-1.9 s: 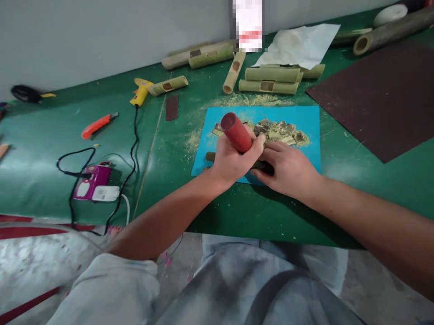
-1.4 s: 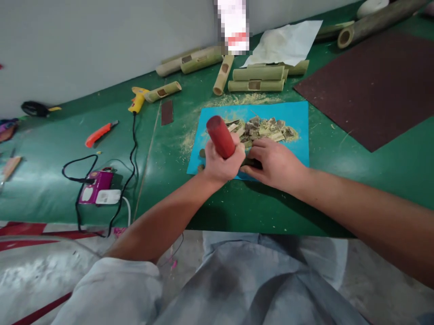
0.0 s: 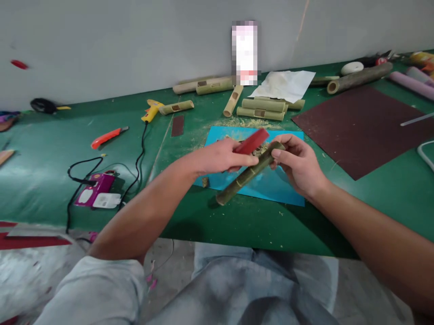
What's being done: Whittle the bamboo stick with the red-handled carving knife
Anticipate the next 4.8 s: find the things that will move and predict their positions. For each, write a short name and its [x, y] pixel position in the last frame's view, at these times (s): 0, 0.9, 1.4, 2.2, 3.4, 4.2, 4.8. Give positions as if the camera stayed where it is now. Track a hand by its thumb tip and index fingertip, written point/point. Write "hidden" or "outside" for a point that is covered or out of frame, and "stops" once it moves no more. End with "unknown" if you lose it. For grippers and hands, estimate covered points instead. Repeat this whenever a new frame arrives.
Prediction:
red-handled carving knife: [247, 147] [209, 157] [213, 160] [210, 158] [208, 161] [206, 169] [206, 171]
thin dark green bamboo stick: [250, 173] [245, 176] [243, 174] [240, 176] [239, 177] [241, 180] [244, 182]
left hand: [260, 159]/[245, 167] [232, 148]/[228, 163] [234, 153]/[230, 165] [235, 152]/[231, 162] [231, 154]/[229, 165] [233, 169]/[230, 173] [238, 174]/[231, 176]
right hand: [269, 151]/[275, 147] [258, 179]/[260, 177] [256, 179]/[257, 177] [248, 182]/[249, 179] [244, 181]/[247, 179] [246, 182]/[248, 177] [247, 184]/[249, 179]

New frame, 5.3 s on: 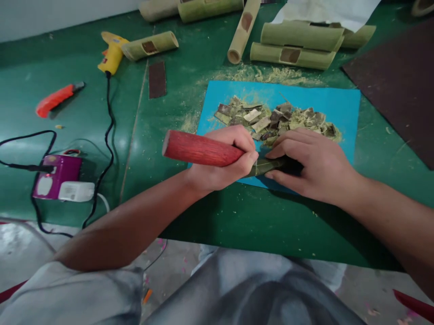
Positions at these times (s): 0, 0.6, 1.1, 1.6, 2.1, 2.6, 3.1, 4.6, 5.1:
red-handled carving knife: [210, 151] [210, 148] [202, 149] [207, 152] [207, 150] [209, 149] [206, 149] [206, 152] [214, 142]
left hand: [259, 152]/[248, 164] [262, 153]/[244, 162] [257, 152]/[244, 163] [255, 151]/[249, 163] [257, 150]/[251, 163] [260, 151]/[250, 162] [257, 153]/[243, 165] [257, 151]/[248, 162] [259, 145]/[250, 154]
right hand: [267, 172]/[268, 164] [267, 170]/[269, 163] [267, 170]/[269, 163] [267, 170]/[270, 164] [267, 170]/[270, 164] [266, 170]/[269, 165] [266, 171]/[269, 164] [266, 170]/[268, 163] [266, 165]/[262, 157]

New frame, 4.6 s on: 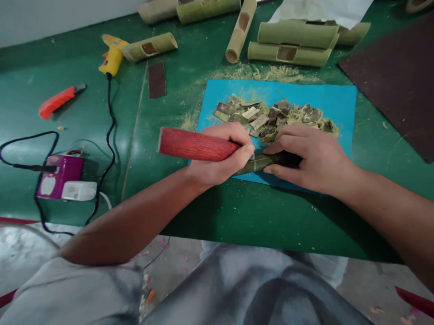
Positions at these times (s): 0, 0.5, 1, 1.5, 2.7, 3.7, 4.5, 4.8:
red-handled carving knife: [205, 148] [214, 139] [214, 139] [207, 179] [208, 173] [213, 205] [225, 235] [230, 240]
thin dark green bamboo stick: [257, 163] [256, 159] [257, 161] [260, 165] [258, 164] [273, 168] stops
left hand: [256, 147]/[247, 158] [258, 141]/[249, 151] [259, 141]/[248, 150] [262, 186]/[256, 174] [256, 165]/[246, 175] [255, 191]/[258, 195] [264, 214]/[250, 205] [266, 216]/[252, 207]
right hand: [265, 166]/[267, 160] [265, 162]/[262, 154] [267, 166]/[267, 155] [270, 170]/[268, 162] [263, 168]/[266, 162] [323, 116]/[312, 110] outside/[373, 74] [425, 96]/[357, 89]

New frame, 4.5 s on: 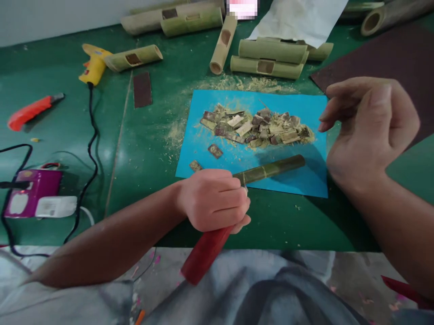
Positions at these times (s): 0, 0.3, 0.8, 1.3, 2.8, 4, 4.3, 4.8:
red-handled carving knife: [214, 240] [219, 244] [220, 246] hidden [192, 153] [225, 133] [204, 138] [203, 144]
thin dark green bamboo stick: [256, 173] [256, 173] [252, 176] [248, 162] [242, 163] [246, 155] [241, 156] [242, 160]
right hand: [386, 85]/[329, 90] [364, 110]/[317, 103] [256, 179]/[258, 169] [256, 166]/[260, 165] [253, 168]/[257, 170] [250, 159]/[255, 155] [250, 162]/[253, 158] [254, 164]/[253, 163]

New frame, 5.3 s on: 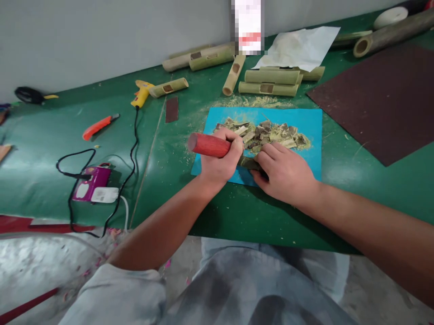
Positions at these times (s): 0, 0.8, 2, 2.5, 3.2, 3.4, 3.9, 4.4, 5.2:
red-handled carving knife: [215, 147] [225, 140] [217, 141] [214, 140] [215, 141] [218, 141] [224, 136] [222, 131] [213, 140]
thin dark green bamboo stick: [246, 163] [247, 160] [246, 158] [245, 157] [245, 157] [246, 158] [248, 155] [248, 154] [245, 158]
left hand: [241, 138]/[239, 151] [246, 132]/[239, 148] [245, 127]/[239, 148] [242, 128]/[239, 147] [242, 130]/[239, 147] [245, 130]/[240, 146] [246, 125]/[238, 146] [251, 126]/[239, 148] [247, 129]/[240, 148]

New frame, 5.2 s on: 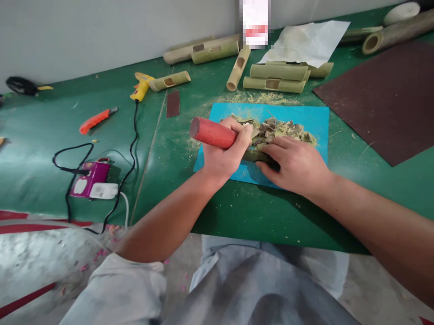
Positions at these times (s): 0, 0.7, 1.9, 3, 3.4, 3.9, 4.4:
red-handled carving knife: [219, 136] [220, 132] [211, 140] [219, 161] [214, 163] [213, 162] [211, 160]
thin dark green bamboo stick: [249, 155] [249, 155] [260, 163] [259, 166] [256, 168] stops
left hand: [257, 124]/[246, 145] [254, 119]/[245, 142] [247, 134]/[244, 140] [256, 158]/[249, 167] [251, 157]/[244, 168] [250, 156]/[242, 168] [246, 153]/[243, 165]
right hand: [261, 161]/[262, 158] [261, 159]/[263, 159] [263, 165]/[262, 160] [260, 169]/[265, 168] stops

